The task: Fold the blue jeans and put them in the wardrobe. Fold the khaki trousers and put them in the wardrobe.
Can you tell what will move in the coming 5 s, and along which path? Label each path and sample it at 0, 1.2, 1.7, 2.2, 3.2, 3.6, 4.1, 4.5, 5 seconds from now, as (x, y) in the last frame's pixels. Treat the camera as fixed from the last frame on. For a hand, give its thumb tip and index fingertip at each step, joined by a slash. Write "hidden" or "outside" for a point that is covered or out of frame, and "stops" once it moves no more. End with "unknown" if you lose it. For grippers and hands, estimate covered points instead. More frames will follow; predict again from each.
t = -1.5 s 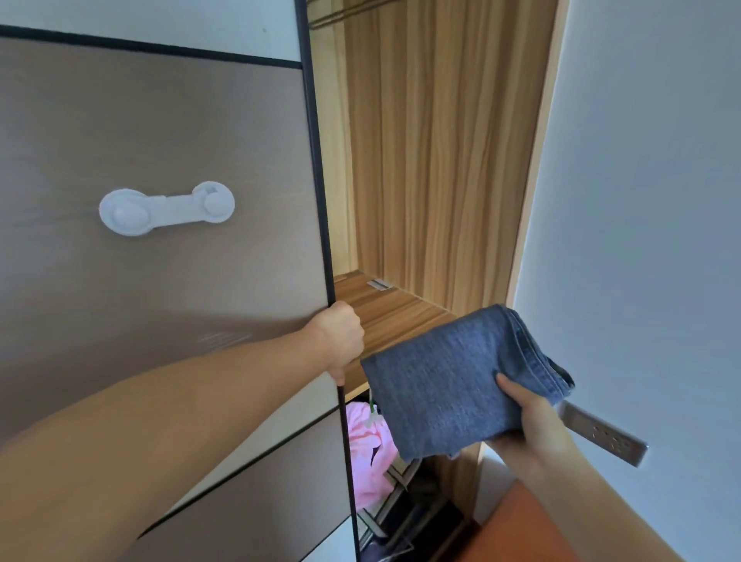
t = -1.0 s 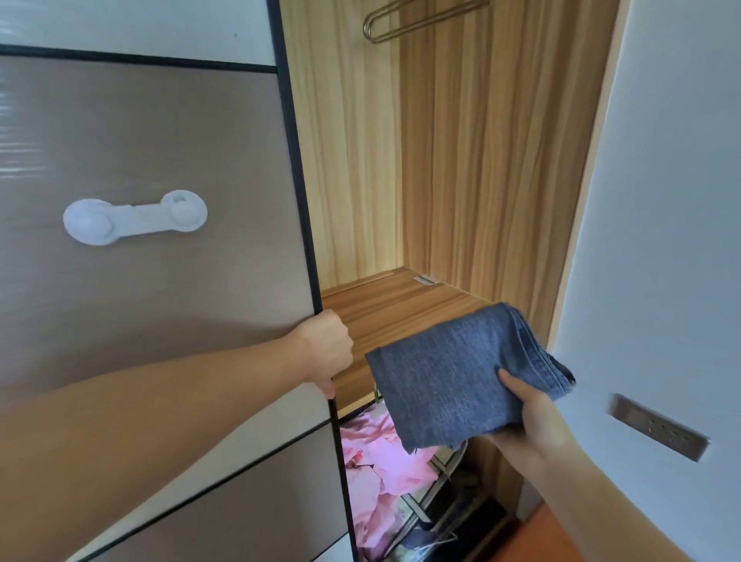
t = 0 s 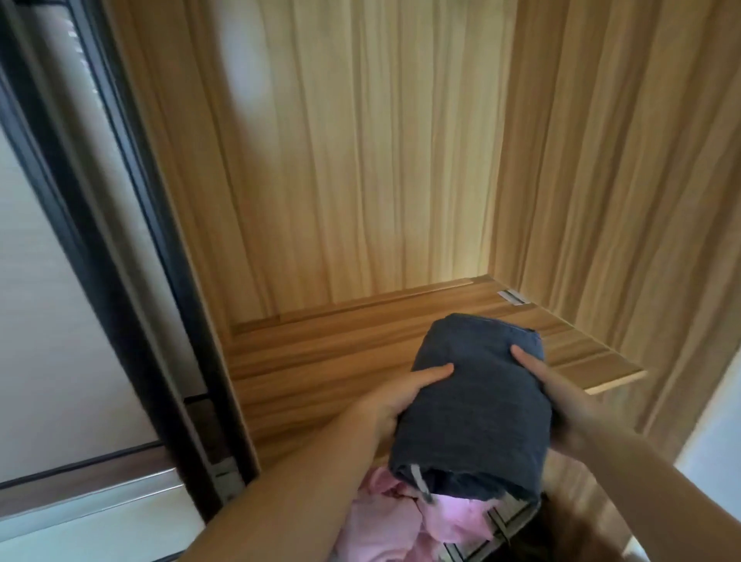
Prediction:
folded blue jeans: (477, 406) (387, 310) (385, 306) (392, 271) (305, 355) hidden hidden hidden hidden
left hand: (459, 371)/(459, 389) (389, 315)/(374, 325) (386, 311)/(368, 317) (427, 297)/(425, 279) outside unknown
right hand: (507, 348)/(482, 363) (397, 300)/(405, 306) (405, 298)/(413, 304) (466, 286)/(462, 272) unknown

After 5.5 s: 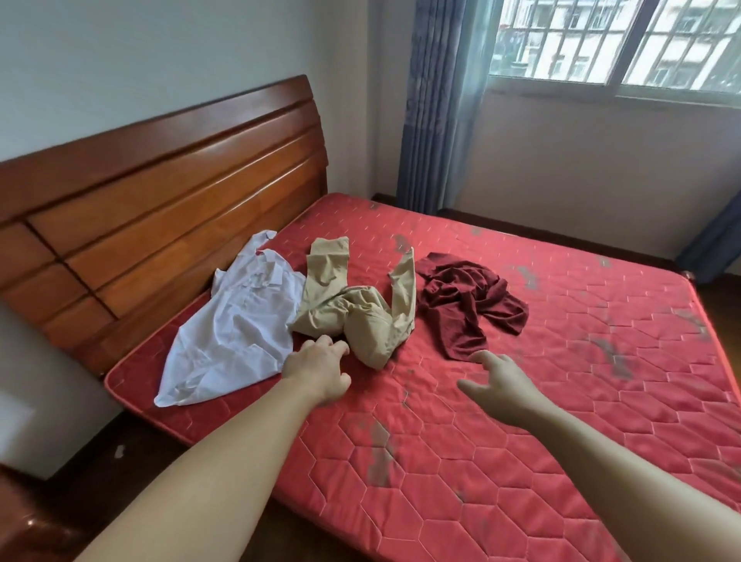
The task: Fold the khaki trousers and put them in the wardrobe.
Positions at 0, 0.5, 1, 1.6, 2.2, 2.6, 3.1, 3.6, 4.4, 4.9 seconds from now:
khaki trousers: (360, 311) (360, 311) (360, 311) (355, 314) (447, 317) (496, 312) (542, 377) (601, 385) (740, 402) (689, 360)
left hand: (349, 371)/(348, 347) (335, 328)/(333, 317) (349, 331)/(351, 326) (367, 331)/(363, 336) (439, 281)/(446, 276) (452, 261)/(452, 266) (544, 265)/(551, 269) (734, 286)/outside (731, 321)/outside outside
right hand: (456, 380)/(468, 358) (399, 328)/(408, 327) (374, 336)/(382, 347) (357, 346)/(354, 349) (462, 302)/(439, 297) (547, 233)/(543, 241) (539, 266)/(536, 280) outside outside outside

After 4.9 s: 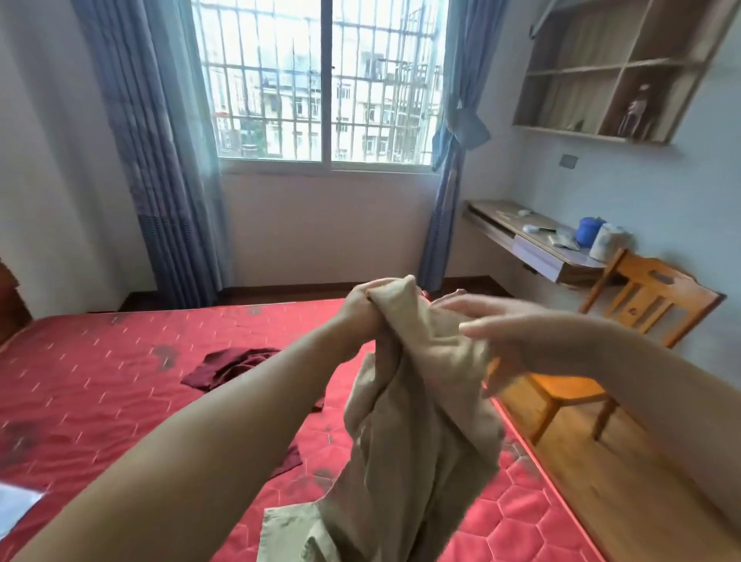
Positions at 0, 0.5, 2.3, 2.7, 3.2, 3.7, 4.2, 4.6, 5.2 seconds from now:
khaki trousers: (417, 429) (383, 402) (431, 346) (375, 359) (365, 245) (355, 138) (365, 308) (354, 365) (355, 208)
left hand: (407, 304)/(416, 300) (370, 283)/(381, 277) (432, 340)/(430, 326) (391, 270)/(399, 274) unknown
right hand: (456, 346)/(430, 333) (418, 315)/(424, 323) (489, 205)/(481, 200) (523, 288)/(511, 292) unknown

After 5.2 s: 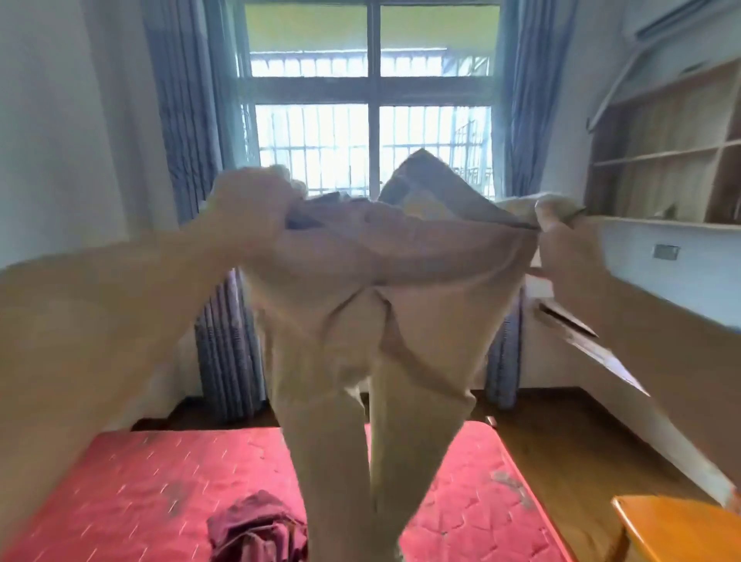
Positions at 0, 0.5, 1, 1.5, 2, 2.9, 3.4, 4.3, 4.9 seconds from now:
khaki trousers: (382, 336) (402, 414) outside outside outside outside outside outside outside
left hand: (300, 216)/(285, 213) (309, 412)/(308, 405) outside outside outside outside outside outside outside
right hand: (539, 197)/(525, 213) (518, 395)/(519, 433) outside outside outside outside outside outside outside

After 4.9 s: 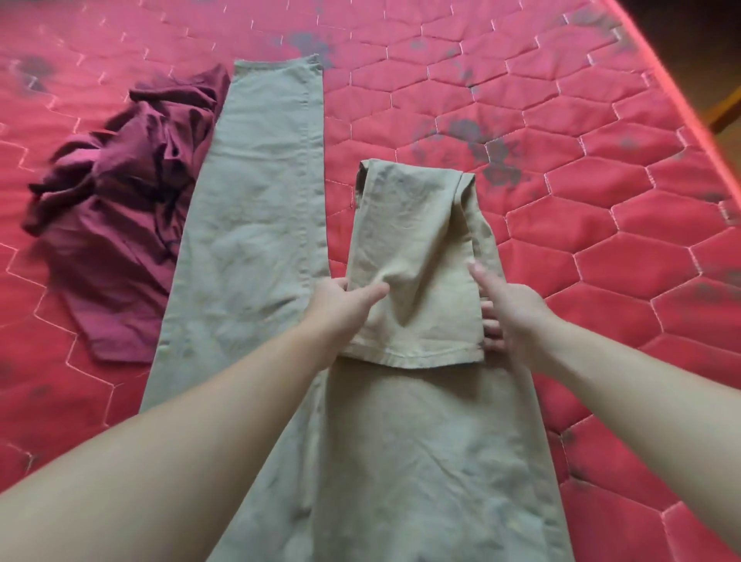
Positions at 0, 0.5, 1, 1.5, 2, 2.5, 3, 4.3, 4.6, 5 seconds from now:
khaki trousers: (370, 377) (360, 383) (345, 368) (339, 371) (346, 369) (352, 361) (352, 361) (343, 393) (342, 398) (332, 400)
left hand: (387, 277)/(383, 294) (393, 302)/(382, 303) (398, 183)/(393, 207) (371, 191)/(390, 202) (383, 203)/(386, 229) (382, 190)/(380, 219) (384, 197)/(382, 215) (393, 457)/(388, 465) (398, 469)/(383, 487) (267, 411)/(261, 369)
right hand: (461, 274)/(456, 294) (455, 295)/(458, 308) (451, 217)/(442, 236) (453, 349)/(435, 334) (458, 186)/(468, 218) (464, 183)/(461, 198) (458, 192)/(482, 219) (492, 456)/(495, 477) (518, 438)/(533, 455) (306, 442)/(311, 394)

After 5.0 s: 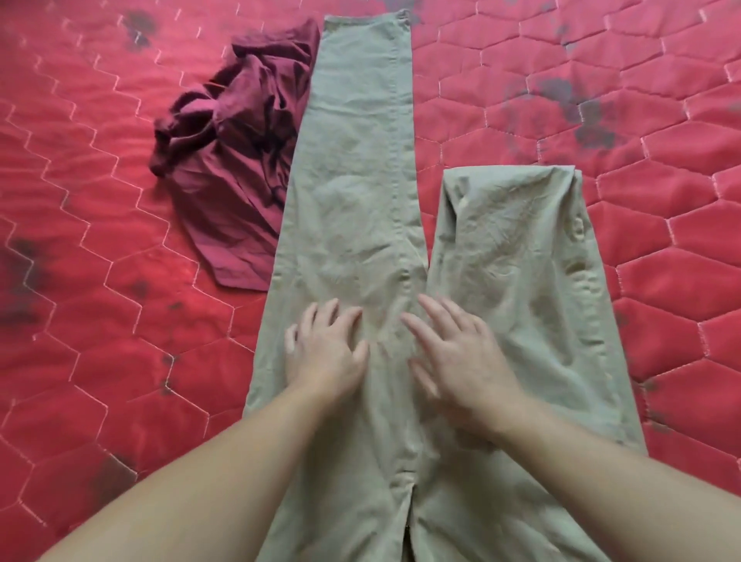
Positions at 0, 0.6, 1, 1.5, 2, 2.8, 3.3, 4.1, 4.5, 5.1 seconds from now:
khaki trousers: (399, 353) (399, 353) (394, 273) (384, 254) (418, 312) (426, 332) (408, 331) (409, 351) (406, 423) (405, 408)
left hand: (368, 337)/(359, 303) (351, 220)/(345, 187) (349, 195)/(339, 167) (346, 201)/(338, 173) (343, 197)/(324, 164) (353, 225)/(345, 208) (314, 194)/(325, 198) (319, 334)/(326, 324) (300, 352)/(291, 348) (298, 536)/(313, 504)
right hand: (410, 361)/(408, 325) (379, 212)/(402, 186) (371, 84)/(405, 77) (357, 61)/(357, 54) (356, 223)/(383, 224) (402, 270)/(384, 256) (374, 258)/(368, 242) (371, 293)/(358, 284) (371, 375)/(352, 374) outside/(403, 518)

